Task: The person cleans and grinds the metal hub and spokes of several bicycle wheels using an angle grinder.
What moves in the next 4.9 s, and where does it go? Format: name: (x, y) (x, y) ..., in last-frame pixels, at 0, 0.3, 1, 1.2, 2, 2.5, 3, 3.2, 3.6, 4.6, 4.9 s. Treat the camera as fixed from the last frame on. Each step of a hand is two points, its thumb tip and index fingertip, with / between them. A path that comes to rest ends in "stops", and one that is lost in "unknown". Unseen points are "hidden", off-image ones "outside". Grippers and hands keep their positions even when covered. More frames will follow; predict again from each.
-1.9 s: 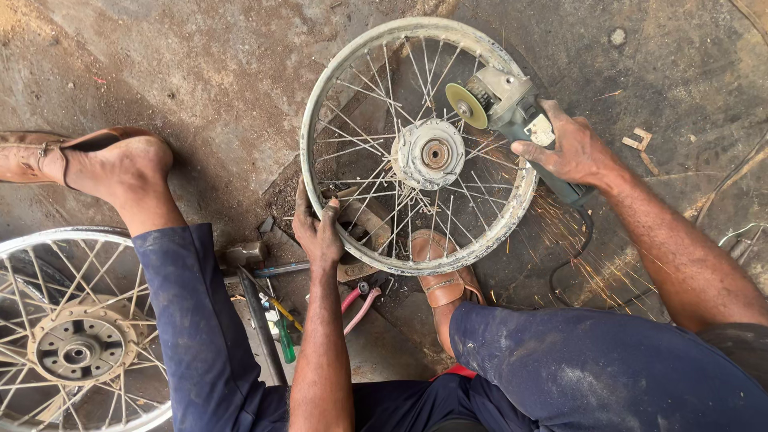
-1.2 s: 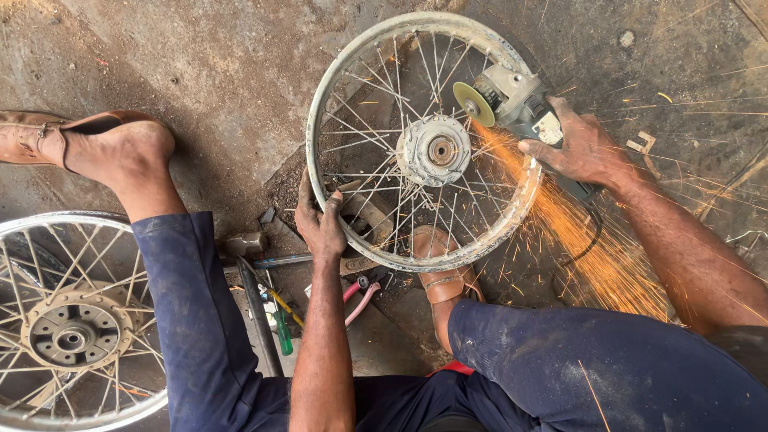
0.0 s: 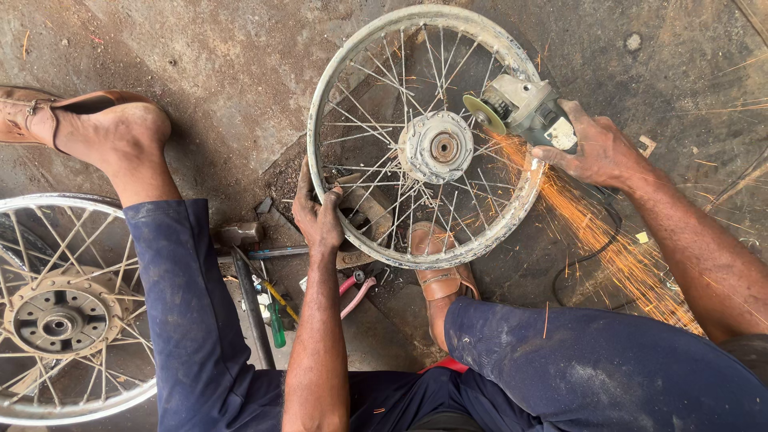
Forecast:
dirty spoked metal wheel: (430, 138) (430, 138) (434, 144) (429, 136) (424, 131) (417, 128) stops
angle grinder with yellow disc: (545, 126) (545, 127) (573, 138) (558, 150) (551, 147) (522, 98) (514, 92) (515, 92) (516, 94) (524, 97) (531, 101)
left hand: (338, 195)/(307, 159) (338, 197)/(307, 158) (337, 204)/(323, 183) (348, 212)/(325, 204) (336, 196)/(313, 185) (336, 212)/(307, 187) (336, 216)/(306, 183) stops
right hand: (536, 157)/(563, 106) (536, 157)/(563, 106) (564, 163)/(587, 123) (555, 172)/(577, 136) (549, 163)/(562, 129) (519, 124)/(539, 77) (510, 119)/(533, 67) (511, 120)/(531, 69) (510, 123)/(533, 70) (518, 126)/(541, 72) (525, 131)/(546, 79)

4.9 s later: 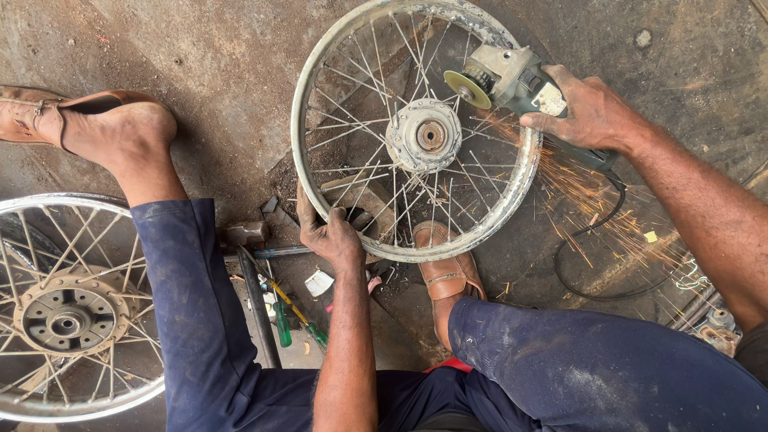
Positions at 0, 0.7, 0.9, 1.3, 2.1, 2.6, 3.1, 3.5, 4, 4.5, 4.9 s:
dirty spoked metal wheel: (418, 131) (418, 131) (419, 132) (410, 127) (401, 119) (502, 35) (413, 131) (405, 129) (408, 137) stops
angle grinder with yellow disc: (532, 96) (529, 95) (529, 101) (555, 110) (597, 164) (704, 229) (635, 203) (541, 150) (506, 112) (505, 100) (506, 98)
left hand: (335, 216)/(305, 181) (334, 216)/(306, 181) (335, 216)/(306, 182) (339, 216)/(308, 193) (391, 249)/(400, 229) (412, 137)/(410, 111) (338, 215)/(335, 204) (328, 224)/(297, 201) (319, 197)/(291, 178) stops
right hand: (526, 126)/(548, 73) (524, 127)/(547, 70) (525, 132)/(543, 79) (547, 137)/(571, 88) (602, 179)/(590, 159) (710, 245)/(684, 225) (644, 222)/(615, 203) (550, 166)/(544, 147) (506, 132)/(524, 92) (500, 126)/(525, 73) (500, 124)/(524, 73)

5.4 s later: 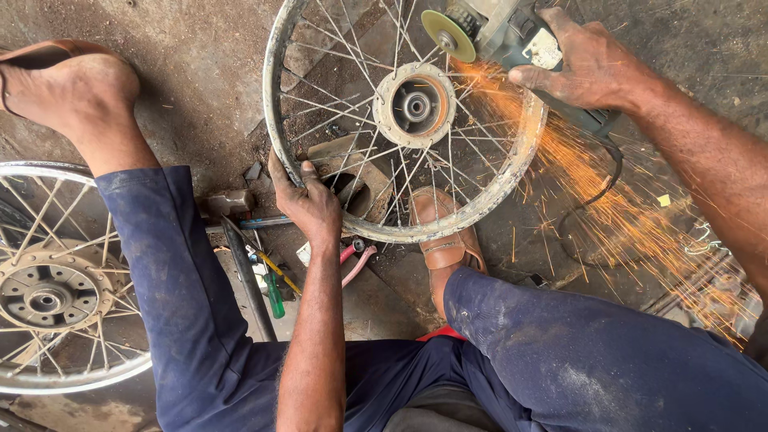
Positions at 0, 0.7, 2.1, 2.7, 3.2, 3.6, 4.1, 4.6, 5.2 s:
angle grinder with yellow disc: (526, 48) (531, 49) (552, 79) (534, 102) (533, 104) (530, 103) (529, 102) (534, 109) (535, 108)
left hand: (303, 165)/(274, 142) (301, 166)/(274, 143) (304, 168)/(276, 150) (309, 172)/(277, 157) stops
right hand: (514, 82)/(542, 10) (523, 85)/(554, 17) (543, 109)/(573, 47) (526, 120)/(561, 74) (519, 125)/(556, 77) (515, 125)/(557, 76) (517, 125)/(558, 76) (521, 129)/(560, 81) (524, 130)/(562, 79)

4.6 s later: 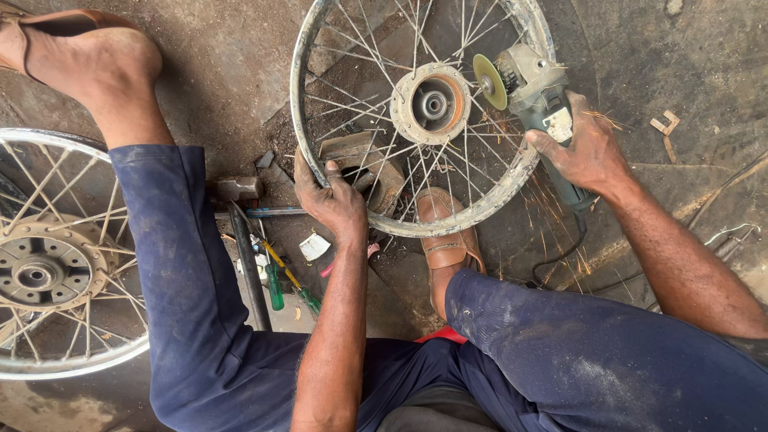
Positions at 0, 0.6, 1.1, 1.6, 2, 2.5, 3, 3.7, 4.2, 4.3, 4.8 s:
angle grinder with yellow disc: (544, 120) (544, 119) (544, 118) (550, 128) (562, 131) (556, 124) (542, 101) (541, 96) stops
left hand: (330, 166)/(299, 148) (330, 167)/(300, 148) (330, 168)/(299, 148) (331, 169)/(300, 151) (365, 190)/(315, 184) (322, 144)/(311, 133) (345, 166)/(319, 159) stops
right hand: (532, 137)/(568, 96) (534, 138)/(569, 95) (532, 137)/(569, 93) (538, 146)/(576, 102) (555, 147)/(580, 116) (551, 142)/(574, 112) (538, 120)/(565, 83) (531, 117)/(572, 74) (533, 117)/(573, 73) (530, 116)/(574, 68) (534, 121)/(576, 73)

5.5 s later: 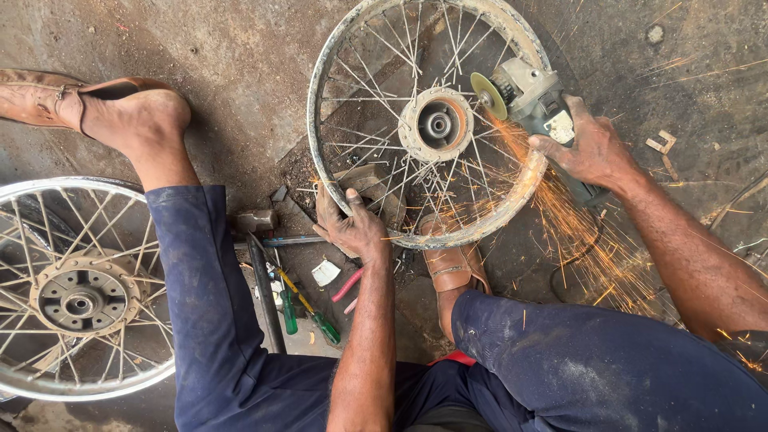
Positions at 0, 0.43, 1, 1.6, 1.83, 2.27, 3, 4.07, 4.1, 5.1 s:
dirty spoked metal wheel: (432, 119) (430, 119) (429, 118) (432, 116) (448, 128) stops
angle grinder with yellow disc: (545, 121) (542, 120) (557, 138) (553, 139) (553, 140) (544, 132) (547, 129) (552, 131) stops
left hand: (352, 188)/(332, 180) (351, 189)/(331, 181) (357, 195)/(333, 190) (336, 148)/(314, 135) (361, 189)/(339, 182) (370, 201)/(341, 196) stops
right hand: (536, 143)/(568, 99) (532, 142)/(567, 100) (549, 157)/(579, 120) (550, 154)/(571, 127) (549, 153)/(572, 124) (540, 148)/(570, 116) (537, 150)/(570, 112) (540, 152)/(573, 109) stops

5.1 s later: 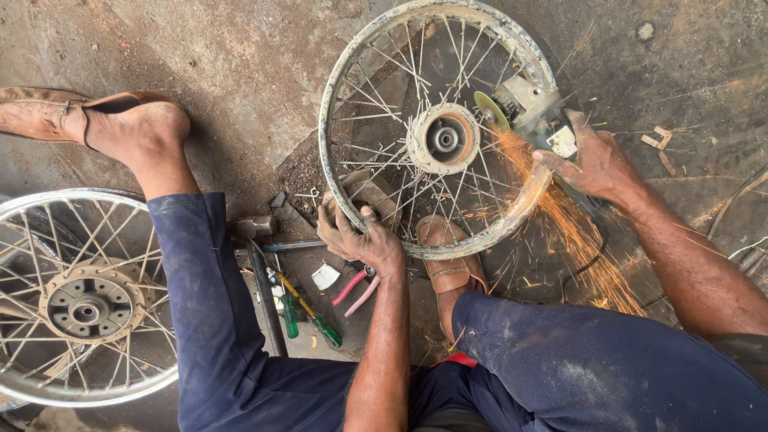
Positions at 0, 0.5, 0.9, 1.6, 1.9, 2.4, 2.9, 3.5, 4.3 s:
angle grinder with yellow disc: (548, 136) (567, 145) (562, 158) (558, 135) (549, 128) (545, 124) (542, 122) (544, 121) (548, 126)
left hand: (365, 206)/(339, 202) (361, 203)/(327, 199) (342, 152)/(324, 137) (358, 193)/(317, 186) (359, 195)/(335, 184) stops
right hand: (536, 158)/(570, 110) (556, 163)/(594, 124) (558, 174)/(579, 145) (556, 152)/(574, 119) (545, 144)/(570, 109) (537, 140)/(572, 102) (534, 142)/(567, 102) (534, 142)/(569, 99) (537, 147)/(574, 103)

